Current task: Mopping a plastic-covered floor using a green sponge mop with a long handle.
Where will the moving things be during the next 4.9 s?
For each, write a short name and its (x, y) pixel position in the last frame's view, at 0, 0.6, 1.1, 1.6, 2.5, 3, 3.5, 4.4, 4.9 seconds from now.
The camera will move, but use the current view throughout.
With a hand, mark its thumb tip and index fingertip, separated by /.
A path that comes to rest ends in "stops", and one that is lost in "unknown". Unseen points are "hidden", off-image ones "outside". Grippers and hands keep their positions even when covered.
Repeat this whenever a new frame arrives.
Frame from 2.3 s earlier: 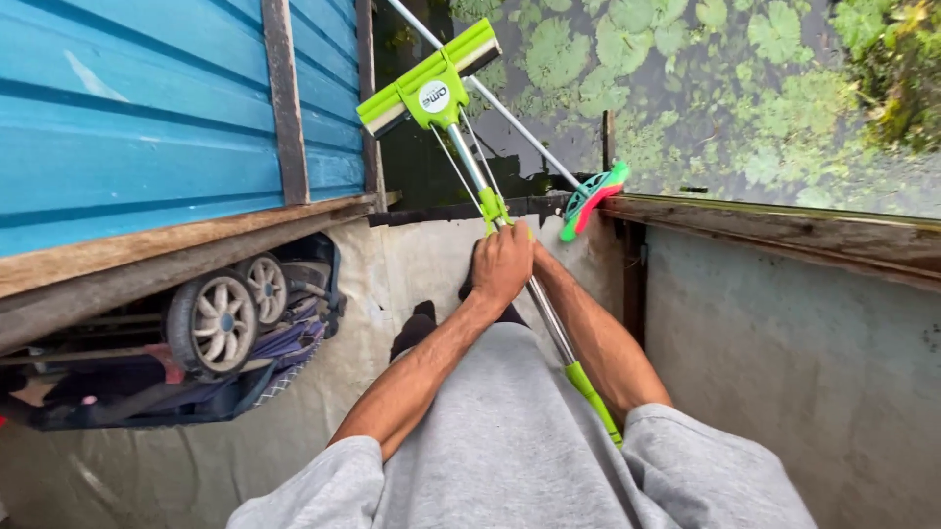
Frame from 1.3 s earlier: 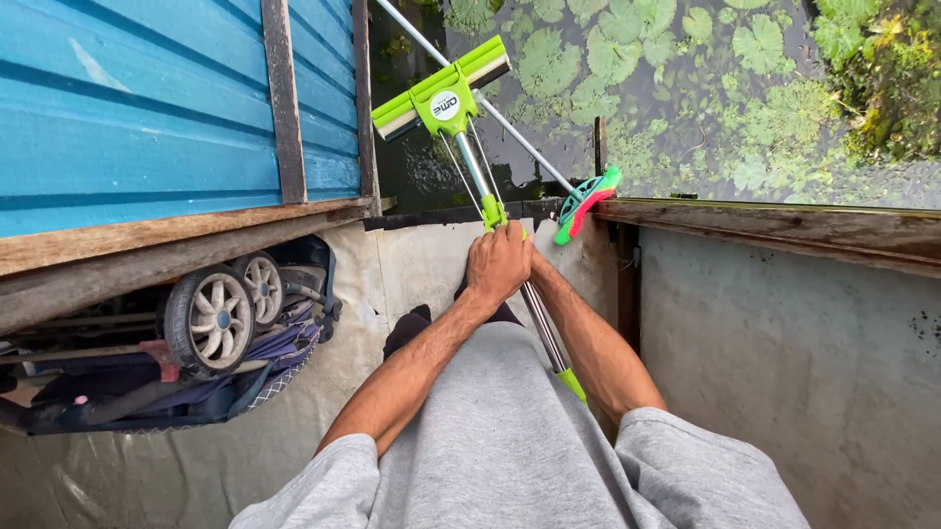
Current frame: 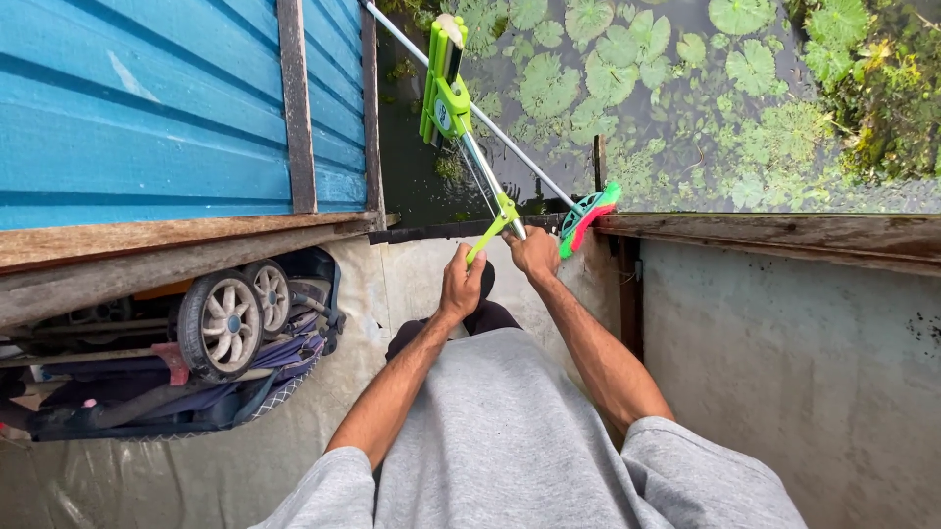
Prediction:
green sponge mop: (504, 207) (508, 218) (513, 217) (509, 224) (508, 247) (511, 246) (510, 238) (525, 254) (496, 309)
left hand: (481, 252)/(476, 264) (479, 219)/(457, 244) (479, 197)/(466, 216) (475, 195)/(461, 209) (496, 176)/(479, 181) (506, 197)/(459, 182) (534, 248)/(523, 246) (531, 314)/(532, 330) (490, 350)/(490, 355)
right hand: (502, 234)/(510, 240) (503, 243)/(510, 253) (507, 248)/(514, 260) (505, 261)/(510, 270) (508, 284)/(516, 296) (514, 278)/(521, 293) (514, 274)/(520, 285) (516, 260)/(513, 271) (487, 301)/(488, 296)

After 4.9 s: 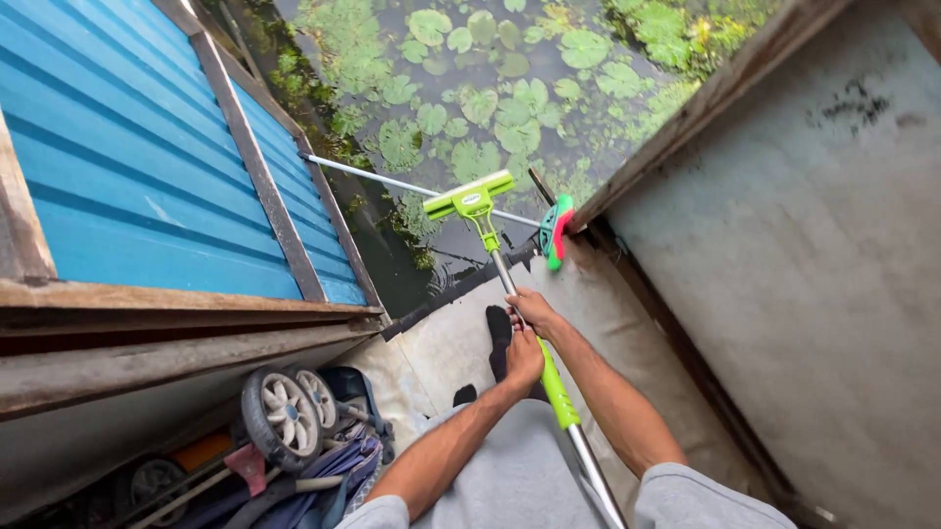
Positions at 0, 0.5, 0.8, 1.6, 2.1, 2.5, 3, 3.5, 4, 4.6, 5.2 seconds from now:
green sponge mop: (515, 297) (548, 431) (563, 453) (620, 404) (582, 384) (587, 384) (596, 431) (563, 481) outside outside outside
left hand: (527, 326)/(530, 337) (581, 461)/(567, 481) (598, 472)/(565, 462) (627, 482)/(613, 484) (568, 436)/(560, 448) (567, 461)/(561, 472) outside outside outside outside outside
right hand: (505, 297)/(504, 297) (531, 383)/(528, 385) (552, 421)/(551, 421) (596, 398)/(597, 392) (562, 394)/(568, 391) (565, 392)/(563, 389) (562, 467)/(565, 457) (525, 516)/(530, 503) outside outside outside

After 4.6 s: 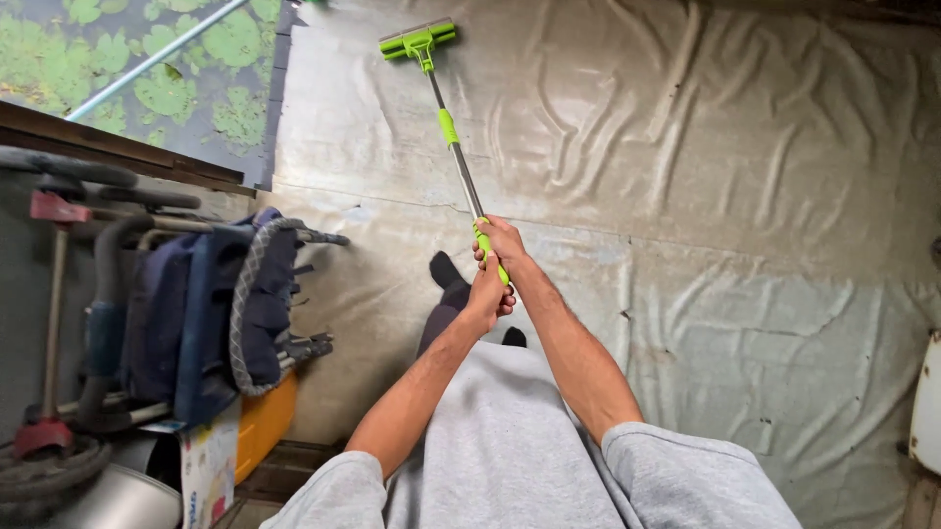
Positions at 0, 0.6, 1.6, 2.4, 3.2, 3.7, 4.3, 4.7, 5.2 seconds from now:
green sponge mop: (448, 128) (574, 239) (580, 210) (640, 88) (553, 252) (535, 273) (598, 184) (620, 130) (599, 114)
left hand: (492, 253)/(503, 274) (594, 377)/(583, 399) (547, 346)/(544, 371) (588, 215)/(593, 240) (493, 362)/(489, 385) (471, 387)/(468, 409) (518, 304)/(515, 326) (542, 245)/(531, 263) (528, 230)/(518, 226)
right hand: (477, 221)/(485, 213) (574, 330)/(580, 317) (550, 298)/(557, 291) (593, 182)/(596, 185) (506, 323)/(513, 319) (481, 346)/(499, 345) (527, 265)/(547, 268) (542, 206)/(543, 216) (540, 169)/(523, 182)

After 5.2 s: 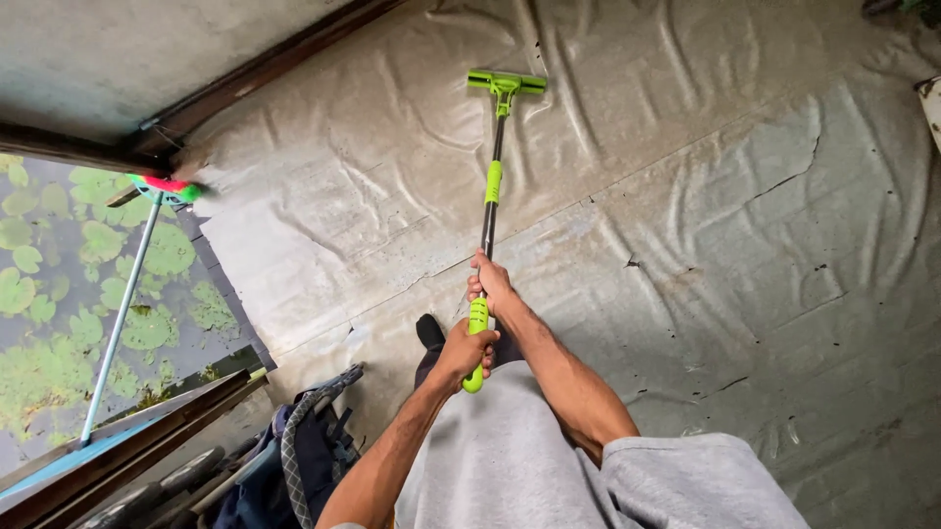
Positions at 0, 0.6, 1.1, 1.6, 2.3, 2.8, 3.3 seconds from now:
green sponge mop: (493, 182) (485, 94) outside (550, 52) (519, 227) (554, 191) (573, 143)
left hand: (500, 333)/(490, 331) (488, 237)/(479, 238) (557, 95)/(548, 101) (557, 192)/(548, 196) (493, 359)/(487, 368) (549, 324)/(544, 337) (559, 267)/(540, 270)
right hand: (478, 248)/(472, 264) (484, 162)/(470, 180) (548, 51)/(529, 72) (542, 131)/(529, 155) (503, 281)/(487, 297) (532, 274)/(537, 276) (544, 231)/(544, 236)

